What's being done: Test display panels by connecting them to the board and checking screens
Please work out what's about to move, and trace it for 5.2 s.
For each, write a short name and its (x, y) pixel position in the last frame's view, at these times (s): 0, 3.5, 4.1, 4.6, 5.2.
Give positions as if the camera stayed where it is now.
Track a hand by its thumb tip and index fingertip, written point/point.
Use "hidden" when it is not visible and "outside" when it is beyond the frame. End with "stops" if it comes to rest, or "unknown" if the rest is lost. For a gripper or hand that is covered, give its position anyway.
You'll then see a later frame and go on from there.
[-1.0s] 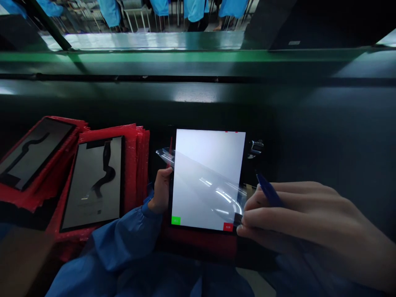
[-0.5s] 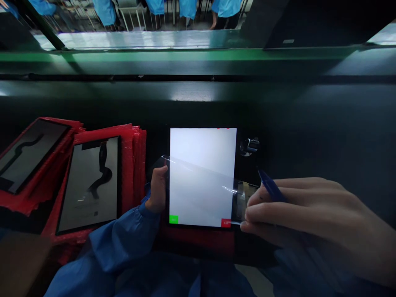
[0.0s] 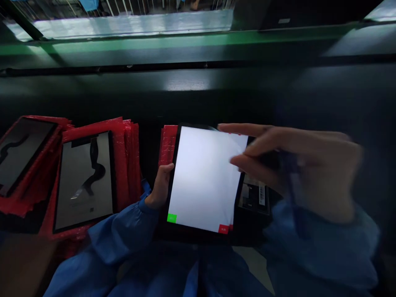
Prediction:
display panel with black ribbon cable: (206, 179) (201, 172) (199, 172) (197, 171) (203, 176)
blue pen: (293, 188) (259, 175) (280, 197) (274, 192) (276, 217)
left hand: (174, 162)/(185, 167) (171, 154)/(181, 155) (172, 156)/(178, 161) (169, 157)/(172, 164) (169, 155)/(176, 169)
right hand: (230, 158)/(249, 167) (226, 144)/(209, 139) (249, 174)/(245, 169) (259, 179)/(255, 177) (241, 189)/(233, 182)

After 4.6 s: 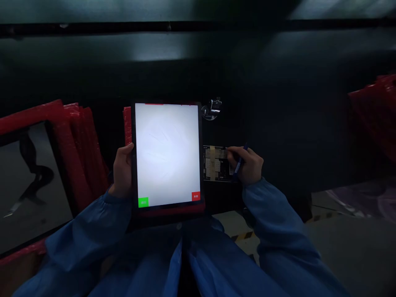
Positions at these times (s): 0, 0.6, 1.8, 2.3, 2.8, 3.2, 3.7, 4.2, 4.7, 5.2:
display panel with black ribbon cable: (168, 154) (173, 158) (163, 164) (165, 167) (165, 167) (165, 167) (165, 167) (162, 167) (8, 187) (24, 178)
red bubble-wrap sleeve: (163, 162) (163, 162) (163, 162) (163, 162) (163, 162) (163, 162) (163, 162) (163, 166) (20, 187) (24, 174)
blue pen: (240, 161) (238, 184) (252, 143) (206, 173) (204, 170) (203, 170) (224, 153) (218, 155) (218, 152) (221, 208)
orange test ribbon cable: hidden hidden (210, 150) hidden hidden hidden (200, 149) (196, 149) (197, 150) (187, 156)
left hand: (132, 143)/(137, 151) (129, 141)/(140, 156) (125, 159)/(153, 151) (189, 171)/(188, 165) (177, 172)/(179, 173) (179, 170)/(176, 174) (126, 155)/(124, 159) (143, 157)/(138, 155) outside (147, 154)/(159, 147)
right hand: (228, 151)/(224, 150) (207, 164)/(202, 159) (218, 136)/(234, 130) (181, 171)/(197, 165) (185, 167)/(196, 164) (183, 168)/(195, 165) (202, 144)/(215, 145) (196, 148)/(208, 148) (192, 148)/(205, 144) (186, 178)/(188, 169)

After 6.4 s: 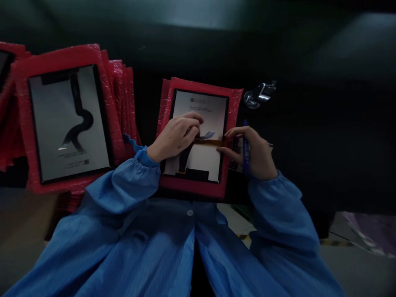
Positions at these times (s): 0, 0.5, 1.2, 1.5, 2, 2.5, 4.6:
display panel with black ribbon cable: (196, 136) (196, 136) (196, 136) (196, 136) (196, 136) (196, 136) (227, 88)
blue pen: (246, 150) (254, 137) (247, 146) (246, 146) (245, 147) (244, 146) (272, 213)
orange test ribbon cable: (213, 143) (221, 136) hidden hidden hidden hidden hidden
left hand: (195, 127)/(199, 139) (201, 101)/(203, 133) (211, 128)/(208, 131) (211, 128)/(208, 132) (213, 131)/(209, 135) (213, 129)/(209, 135) (183, 93)/(187, 107)
right hand: (219, 146)/(228, 138) (219, 132)/(236, 130) (214, 137)/(230, 140) (212, 138)/(229, 141) (211, 138)/(230, 140) (207, 139)/(229, 141) (268, 163)/(295, 143)

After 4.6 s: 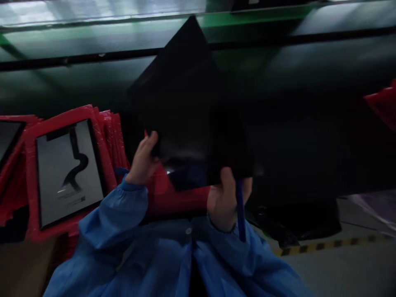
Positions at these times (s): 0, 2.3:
blue pen: (240, 210) (230, 104)
right hand: (227, 168)/(240, 150) (211, 90)/(215, 100)

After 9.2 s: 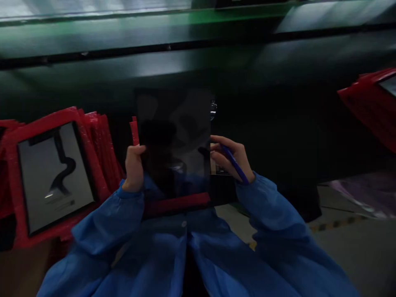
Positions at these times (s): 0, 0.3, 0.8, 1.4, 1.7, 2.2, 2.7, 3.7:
display panel with black ribbon cable: (175, 144) (178, 185) (168, 185) (167, 154) (166, 153) (166, 153) (166, 153) (56, 174)
red bubble-wrap sleeve: (172, 169) (172, 169) (172, 169) (172, 169) (172, 169) (172, 169) (172, 169) (62, 177)
blue pen: (234, 163) (232, 152) (222, 133) (209, 153) (202, 151) (200, 159) (215, 146) (209, 154)
right hand: (210, 148)/(207, 143) (203, 156)/(201, 157) (202, 129)/(204, 110) (190, 148)/(201, 142) (184, 153)/(195, 148) (183, 156)/(194, 153) (195, 141)/(208, 140) (190, 145)/(202, 143)

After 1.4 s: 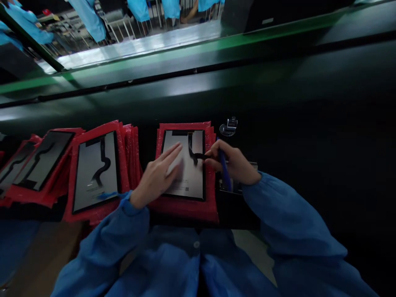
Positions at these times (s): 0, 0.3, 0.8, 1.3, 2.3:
display panel with black ribbon cable: (183, 164) (182, 163) (182, 163) (182, 163) (98, 169)
red bubble-wrap sleeve: (185, 169) (185, 169) (185, 169) (185, 169) (101, 172)
blue pen: (224, 168) (216, 165) (215, 173) (231, 162) (226, 169)
left hand: (177, 165)/(182, 148) (194, 167)/(198, 165) (196, 169)/(193, 171) (156, 163)/(156, 165) (75, 168)/(76, 167)
right hand: (204, 160)/(217, 156) (199, 165)/(211, 161) (197, 168)/(208, 166) (210, 155)/(224, 155) (205, 159)/(219, 158)

